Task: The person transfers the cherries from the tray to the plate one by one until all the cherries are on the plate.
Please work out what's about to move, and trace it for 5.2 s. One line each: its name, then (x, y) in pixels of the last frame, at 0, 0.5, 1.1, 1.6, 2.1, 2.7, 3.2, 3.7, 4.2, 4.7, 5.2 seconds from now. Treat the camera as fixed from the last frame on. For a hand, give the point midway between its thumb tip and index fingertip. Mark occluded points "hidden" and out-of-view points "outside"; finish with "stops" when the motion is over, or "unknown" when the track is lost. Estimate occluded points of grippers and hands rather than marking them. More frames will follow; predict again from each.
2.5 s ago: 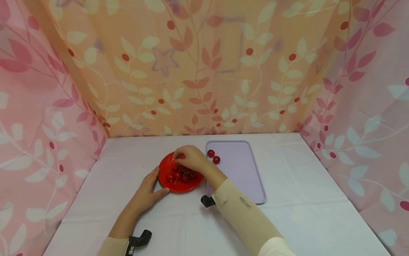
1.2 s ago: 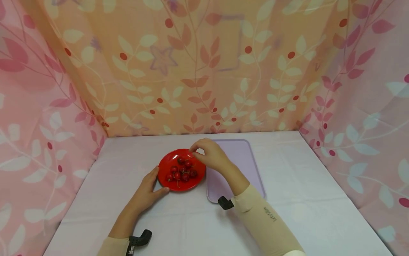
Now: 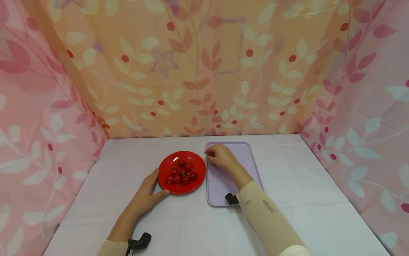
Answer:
red cherry: hidden hidden hidden (209, 161) (212, 161) (209, 159) (200, 159) (189, 159) (180, 163) (173, 167) (170, 171)
right hand: (205, 156) (204, 159) (206, 159) (211, 155) (213, 155) (209, 153) (200, 152) (188, 153) (177, 157) (169, 161) (168, 166)

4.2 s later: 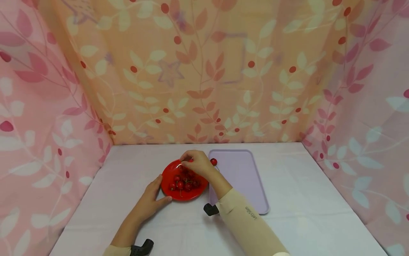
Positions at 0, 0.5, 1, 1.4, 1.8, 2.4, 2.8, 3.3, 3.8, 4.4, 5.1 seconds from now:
red cherry: (184, 169) (176, 173) (173, 176) stops
right hand: (180, 163) (173, 167) (171, 172) (173, 175) (180, 172) (191, 172) (201, 167) (213, 161) (219, 159) (218, 167) (220, 167)

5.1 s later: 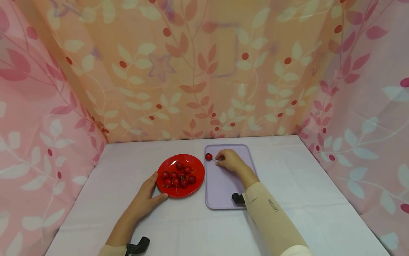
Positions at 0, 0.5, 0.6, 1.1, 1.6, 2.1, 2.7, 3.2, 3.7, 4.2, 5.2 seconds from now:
red cherry: (209, 156) (209, 157) (209, 157) (209, 158) (209, 157) (211, 163) (213, 160) (206, 158) (196, 157) (187, 161) (189, 164)
right hand: (215, 163) (217, 162) (217, 162) (217, 160) (218, 157) (217, 156) (215, 154) (208, 152) (198, 152) (188, 154) (187, 160)

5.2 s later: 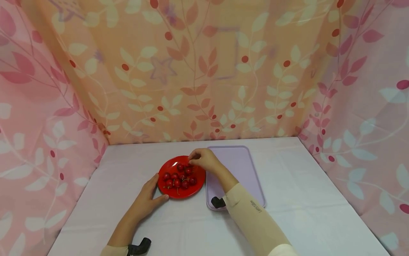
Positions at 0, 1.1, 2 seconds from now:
right hand: (188, 161) (202, 163) (227, 176)

